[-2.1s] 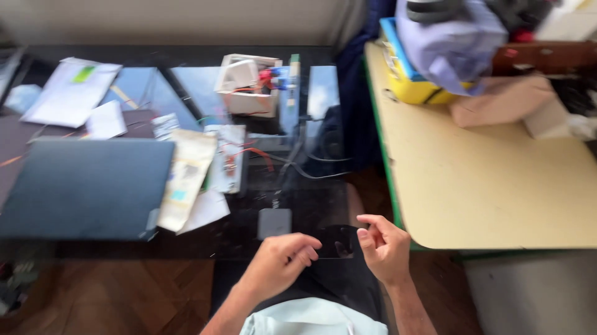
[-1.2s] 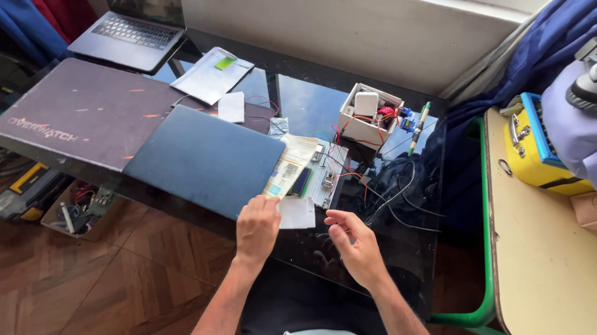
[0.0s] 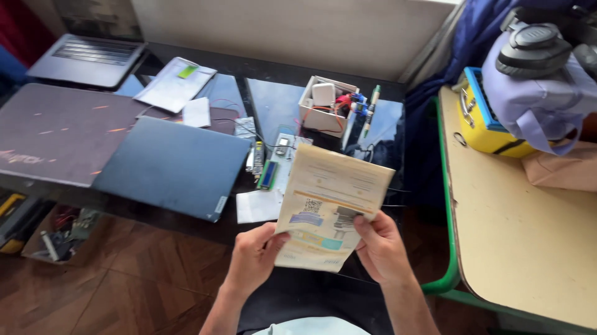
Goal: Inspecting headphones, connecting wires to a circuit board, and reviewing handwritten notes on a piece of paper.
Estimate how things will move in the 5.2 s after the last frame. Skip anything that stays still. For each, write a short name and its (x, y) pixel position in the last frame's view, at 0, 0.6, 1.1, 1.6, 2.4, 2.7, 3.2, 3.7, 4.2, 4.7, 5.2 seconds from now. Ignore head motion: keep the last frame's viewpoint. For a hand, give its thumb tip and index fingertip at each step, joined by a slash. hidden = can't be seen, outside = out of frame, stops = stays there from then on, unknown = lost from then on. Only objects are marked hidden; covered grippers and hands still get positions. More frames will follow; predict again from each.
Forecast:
printed cream leaflet: (328, 209) (190, 303) (215, 300) (264, 270) (318, 263) (323, 235) (456, 246) (524, 233) (558, 223) (558, 203) (561, 185)
pink zip pouch: (562, 169) (562, 169) (562, 169) (562, 169) (562, 169) (562, 169) (562, 169) (562, 169) (562, 169) (593, 158) outside
left hand: (285, 234)/(289, 232) (210, 245)/(243, 225) (219, 238)/(217, 237) (216, 263)/(210, 253) (268, 258)/(279, 244) (274, 234)/(283, 232) (399, 237)/(404, 237) (466, 237)/(460, 215) (560, 179)/(550, 154) (575, 146)/(578, 138) outside
right hand: (357, 219)/(346, 202) (223, 332)/outside (276, 334)/(227, 249) (310, 244)/(309, 249) (370, 239)/(363, 240) (439, 247)/(445, 214) (507, 259)/(506, 244) (584, 250)/(594, 233) (529, 236)/(548, 222) (536, 215)/(560, 196) (547, 192)/(567, 178)

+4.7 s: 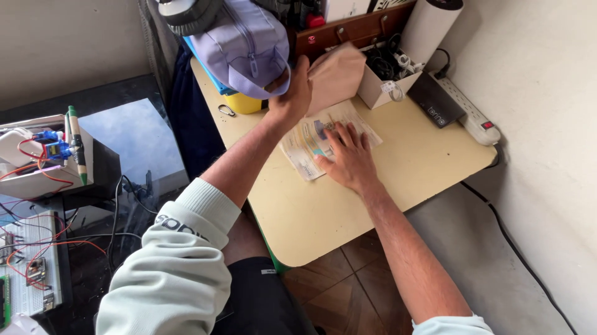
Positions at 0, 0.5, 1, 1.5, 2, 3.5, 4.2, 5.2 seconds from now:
printed cream leaflet: (322, 140) (320, 119) (320, 125) (314, 129) (316, 133) (325, 132) stops
pink zip pouch: (332, 79) (344, 54) (338, 80) (331, 81) (335, 85) (317, 101) stops
left hand: (308, 80)/(305, 71) (310, 50)/(313, 40) (294, 79)/(306, 72) (307, 96)/(302, 73) (303, 90)/(303, 71) outside outside outside
right hand: (317, 157)/(326, 128) (317, 130)/(327, 106) (316, 130)/(327, 113) (317, 129)/(327, 115) (320, 128)/(328, 117) (101, 287)/(92, 292) (113, 285)/(106, 285) outside

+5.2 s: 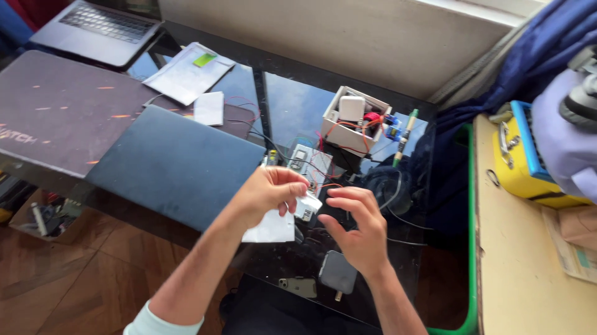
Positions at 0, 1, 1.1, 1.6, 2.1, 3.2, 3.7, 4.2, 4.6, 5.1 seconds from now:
small clear plastic bag: (309, 202) (378, 239) (389, 245) (435, 260) (446, 254) (522, 211) stops
left hand: (306, 187)/(308, 185) (372, 234)/(372, 233) (380, 239)/(380, 240) (427, 252)/(426, 257) (434, 246)/(435, 239) (332, 227)/(338, 226) (278, 227)/(285, 225) (260, 231)/(251, 211) (252, 246)/(241, 216) (247, 260)/(236, 237)
right hand: (323, 213)/(330, 203) (388, 235)/(384, 236) (401, 242)/(398, 243) (456, 257)/(453, 260) (461, 246)/(460, 244) (439, 210)/(473, 197) (307, 228)/(320, 204) (285, 232)/(288, 216) (277, 247)/(281, 223) (272, 255)/(282, 232)

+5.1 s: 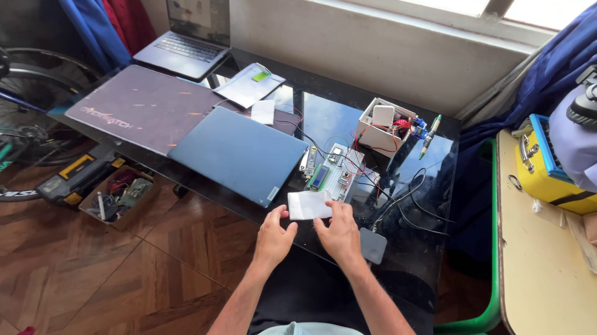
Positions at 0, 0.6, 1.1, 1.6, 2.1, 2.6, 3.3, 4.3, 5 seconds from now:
creased white paper with handwritten notes: (309, 205) (296, 205) (297, 204) (239, 231) (242, 243) (255, 251) (278, 239) (281, 239) (273, 233)
left hand: (295, 226)/(285, 208) (285, 227)/(279, 213) (294, 236)/(290, 218) (250, 228)/(233, 209) (245, 244)/(229, 206) (245, 261)/(241, 221) (241, 252)/(255, 248) (272, 246)/(269, 217) (264, 241)/(258, 222)
right hand: (317, 221)/(325, 205) (307, 221)/(317, 207) (306, 218)/(301, 213) (270, 247)/(256, 235) (255, 249)/(253, 242) (276, 234)/(276, 243) (297, 220)/(296, 230) (298, 217)/(290, 235) (291, 228)/(291, 237)

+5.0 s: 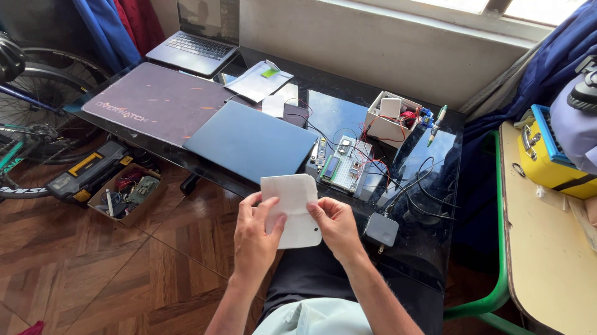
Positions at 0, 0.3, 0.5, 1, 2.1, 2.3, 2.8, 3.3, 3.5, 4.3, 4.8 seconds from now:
creased white paper with handwritten notes: (291, 210) (300, 221) (300, 219) (302, 225) (302, 216) (313, 217) (331, 227) (333, 239) (334, 245) (333, 232) (332, 219)
left hand: (283, 218)/(277, 200) (296, 223)/(292, 204) (316, 254)/(285, 199) (279, 221)/(286, 205) (259, 225)/(256, 198) (259, 229)/(254, 200) (272, 250)/(270, 211) (284, 240)/(279, 204) (292, 226)/(292, 198) (290, 233)/(298, 199) (293, 226)/(294, 190)
right hand: (308, 205)/(307, 215) (295, 213)/(311, 222) (288, 217)/(314, 223) (300, 209)/(311, 209) (332, 196)/(336, 166) (340, 174)/(348, 138) (342, 169)/(342, 155) (337, 177)/(335, 161) (333, 183)/(333, 164) (369, 196)/(391, 169) (361, 212)/(364, 194)

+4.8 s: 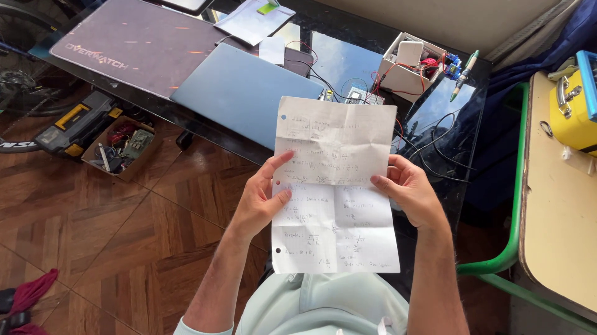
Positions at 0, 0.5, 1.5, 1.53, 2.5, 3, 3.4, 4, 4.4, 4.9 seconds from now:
creased white paper with handwritten notes: (335, 185) (342, 181) (358, 163) (359, 163) (359, 193) (360, 189) (350, 185) (370, 171) (367, 199) (370, 203)
left hand: (292, 192)/(293, 153) (295, 188)/(296, 148) (311, 167)/(313, 131) (313, 166)/(315, 131) (307, 164)/(299, 121) (328, 172)/(329, 142) (335, 169)/(331, 138) (359, 186)/(359, 179) (359, 188)/(357, 192) (358, 190)/(352, 194)
right hand: (367, 177)/(371, 157) (374, 181)/(379, 167) (399, 161)/(404, 147) (400, 161)/(403, 147) (403, 165)/(397, 159) (407, 164)/(398, 165) (375, 181)/(373, 163) (361, 186)/(365, 173) (377, 183)/(375, 183) (382, 178)/(376, 179)

